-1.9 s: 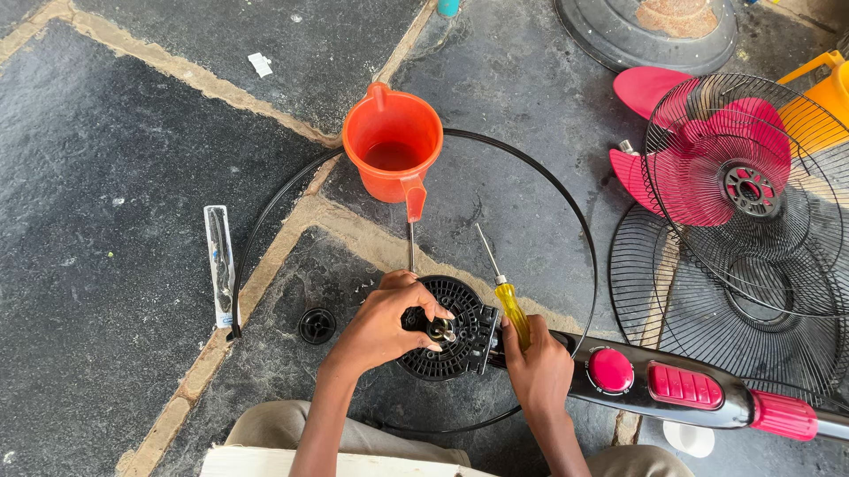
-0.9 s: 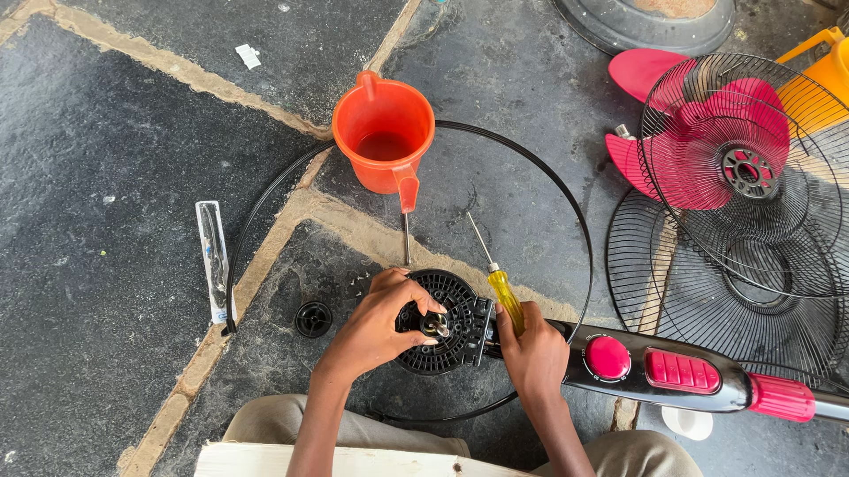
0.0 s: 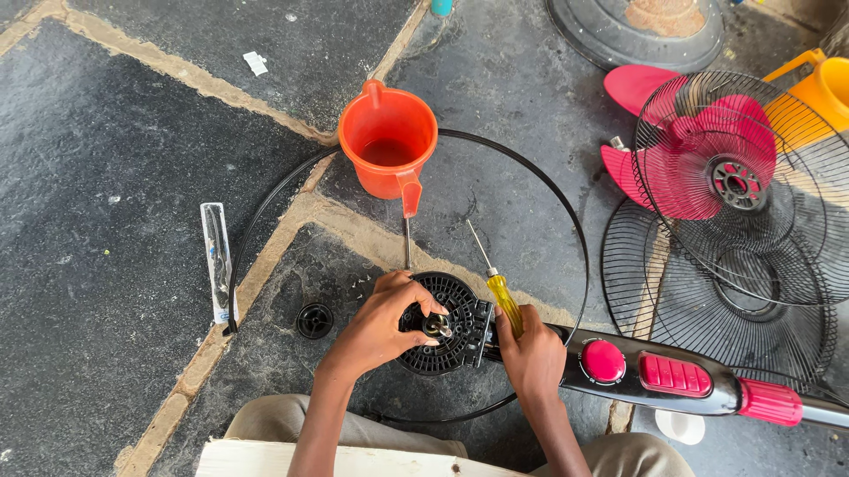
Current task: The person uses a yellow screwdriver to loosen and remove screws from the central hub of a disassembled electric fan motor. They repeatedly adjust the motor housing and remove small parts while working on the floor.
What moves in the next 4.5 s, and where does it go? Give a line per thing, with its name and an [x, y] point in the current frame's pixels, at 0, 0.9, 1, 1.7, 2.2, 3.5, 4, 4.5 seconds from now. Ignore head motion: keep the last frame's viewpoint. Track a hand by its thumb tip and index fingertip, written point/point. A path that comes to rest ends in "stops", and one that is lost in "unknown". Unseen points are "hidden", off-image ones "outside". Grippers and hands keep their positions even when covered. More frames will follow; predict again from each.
yellow-handled screwdriver: [497, 286] [494, 286] [496, 286] [513, 222] [484, 233] stops
left hand: [429, 346]/[434, 314] [436, 348]/[440, 312] [435, 348]/[440, 314] [432, 347]/[438, 315] [432, 345]/[440, 312] [435, 346]/[432, 319] [434, 339]/[422, 322] [437, 348]/[420, 330]
right hand: [500, 311]/[517, 317] [500, 309]/[517, 316] [500, 309]/[518, 314] [517, 244]/[528, 247] [485, 264]/[505, 252] [403, 417]/[395, 407] [337, 336]/[368, 293] [366, 299]/[382, 281]

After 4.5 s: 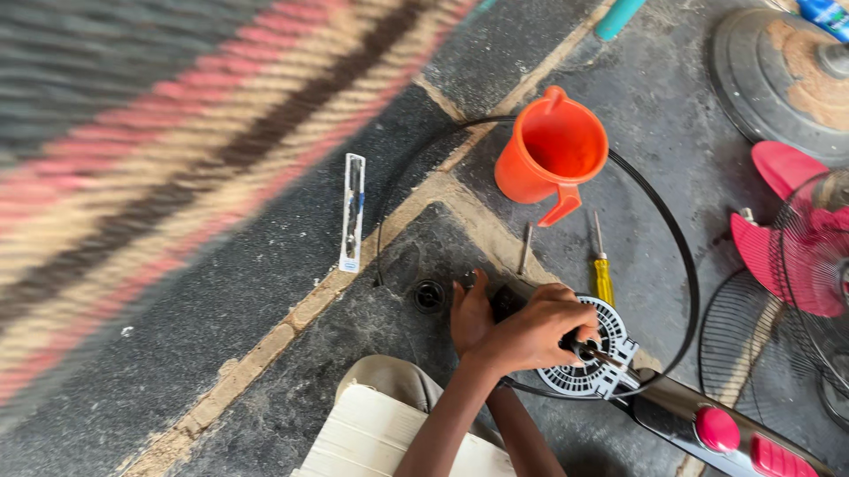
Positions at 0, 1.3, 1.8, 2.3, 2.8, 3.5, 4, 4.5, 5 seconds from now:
left hand: [581, 359]/[579, 338] [571, 357]/[586, 333] [574, 360]/[581, 335] [569, 355]/[577, 334] [579, 362]/[591, 338] [580, 357]/[592, 333] [579, 358]/[590, 333] [585, 350]/[600, 311] [590, 353]/[593, 274]
right hand: [459, 286]/[478, 273] [452, 301]/[456, 295] [448, 310]/[448, 290] [440, 313]/[447, 297] [449, 304]/[455, 292] [478, 387]/[474, 369] [600, 438]/[639, 441] [595, 346]/[573, 311] [591, 340]/[554, 277]

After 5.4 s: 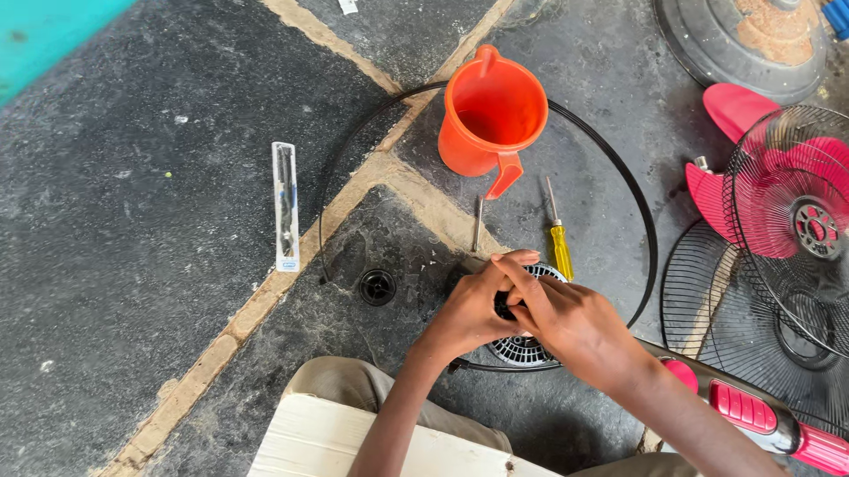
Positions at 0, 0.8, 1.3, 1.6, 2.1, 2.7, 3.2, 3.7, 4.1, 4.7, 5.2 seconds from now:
black fan motor housing with control column: [528, 317] [525, 315] [522, 317] [523, 322] [521, 327] stops
left hand: [533, 334]/[533, 250] [518, 337]/[532, 254] [514, 346]/[527, 263] [513, 350]/[524, 260] [513, 349]/[522, 263] [508, 344]/[511, 266] [506, 344]/[520, 263] [506, 345]/[518, 262] [508, 348]/[510, 261] [502, 349]/[510, 266] [505, 349]/[499, 262]
right hand: [512, 320]/[501, 261] [518, 332]/[547, 283] [530, 341]/[525, 318] [547, 319]/[519, 310] [533, 324]/[526, 316] [517, 310]/[508, 296] [530, 324]/[519, 316] [530, 324]/[507, 311] [494, 303]/[491, 288] [519, 322]/[502, 308] [510, 328]/[501, 315]

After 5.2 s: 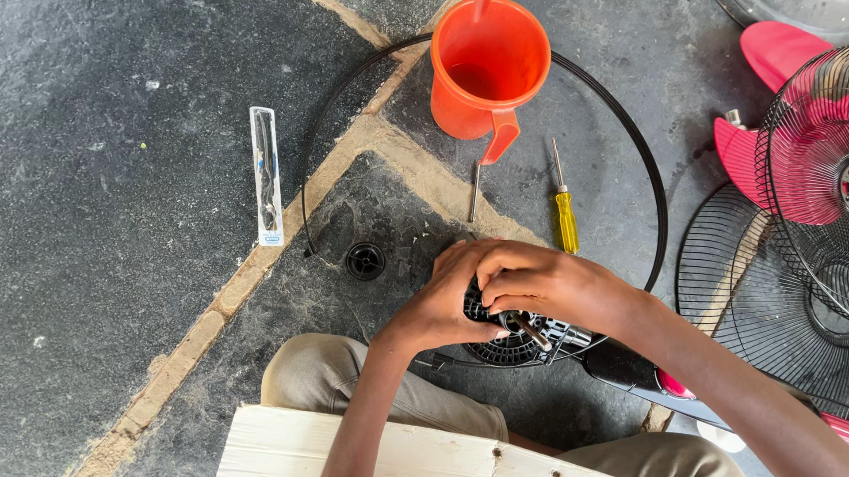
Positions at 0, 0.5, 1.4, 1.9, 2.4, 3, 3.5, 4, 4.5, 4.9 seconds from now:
yellow-handled screwdriver: [562, 199] [562, 199] [562, 199] [562, 199] [562, 199] [562, 199] [562, 199] [562, 199] [614, 181] [604, 330]
black fan motor housing with control column: [511, 314] [509, 316] [509, 316] [509, 317] [508, 318] [508, 319] [509, 319] [510, 302] [517, 299] [520, 297]
left hand: [498, 337]/[496, 242] [500, 338]/[497, 242] [501, 338]/[499, 249] [499, 338]/[500, 247] [501, 337]/[502, 248] [503, 340]/[501, 247] [502, 339]/[496, 247] [501, 324]/[506, 242] [504, 322]/[513, 240] [511, 319]/[519, 236]
right hand: [501, 319]/[491, 304] [502, 316]/[491, 307] [507, 313]/[488, 301] [515, 310]/[492, 300] [505, 313]/[497, 300] [501, 305]/[501, 294] [483, 311]/[481, 283] [556, 228]/[586, 213] [623, 203]/[636, 179] [627, 358]/[652, 317]

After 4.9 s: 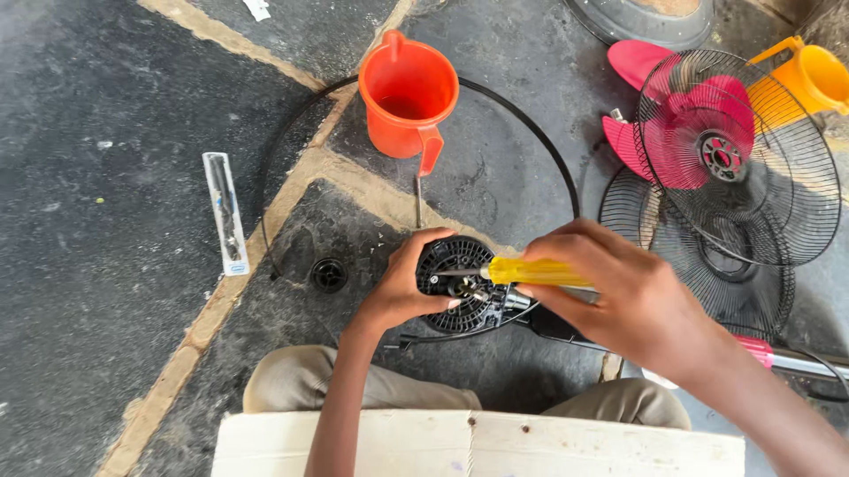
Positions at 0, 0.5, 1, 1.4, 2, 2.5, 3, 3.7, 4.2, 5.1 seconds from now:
yellow-handled screwdriver: [504, 270] [494, 292] [486, 308] [482, 303] [482, 299] [489, 291] [495, 269] [479, 283] [476, 281] [472, 277]
right hand: [530, 294]/[538, 256] [515, 317]/[526, 284] [503, 340]/[512, 311] [504, 339]/[508, 302] [505, 335]/[513, 298] [507, 308]/[541, 280] [519, 287]/[552, 249] [499, 300]/[531, 262] [496, 291]/[507, 243] [480, 297]/[524, 271]

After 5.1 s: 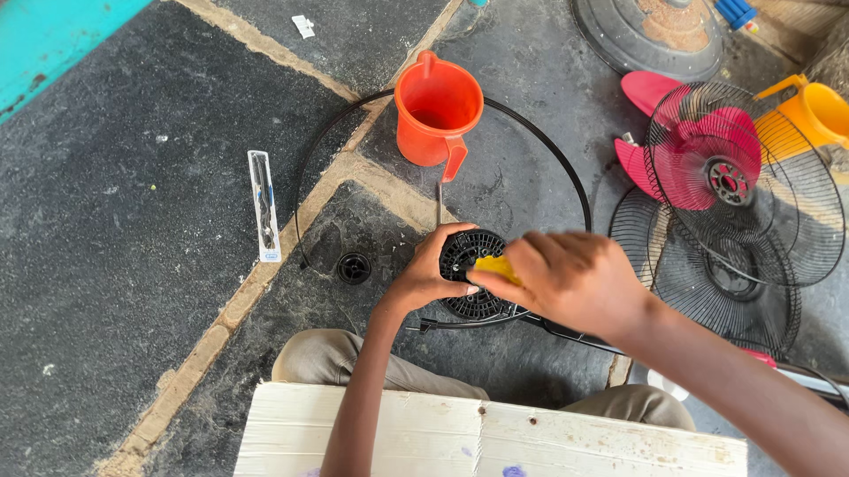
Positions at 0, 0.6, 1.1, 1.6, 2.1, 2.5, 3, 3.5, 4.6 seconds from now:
yellow-handled screwdriver: [490, 268] [494, 267] [509, 261] [507, 260] [504, 261] [518, 260] [518, 266] [520, 288] [502, 267]
right hand: [495, 288]/[535, 268] [508, 295]/[524, 251] [556, 264]/[465, 258] [529, 277]/[564, 242] [573, 264]/[559, 247] [546, 292]/[550, 236] [537, 281]/[564, 268] [545, 304]/[541, 269] [542, 267]/[524, 248]

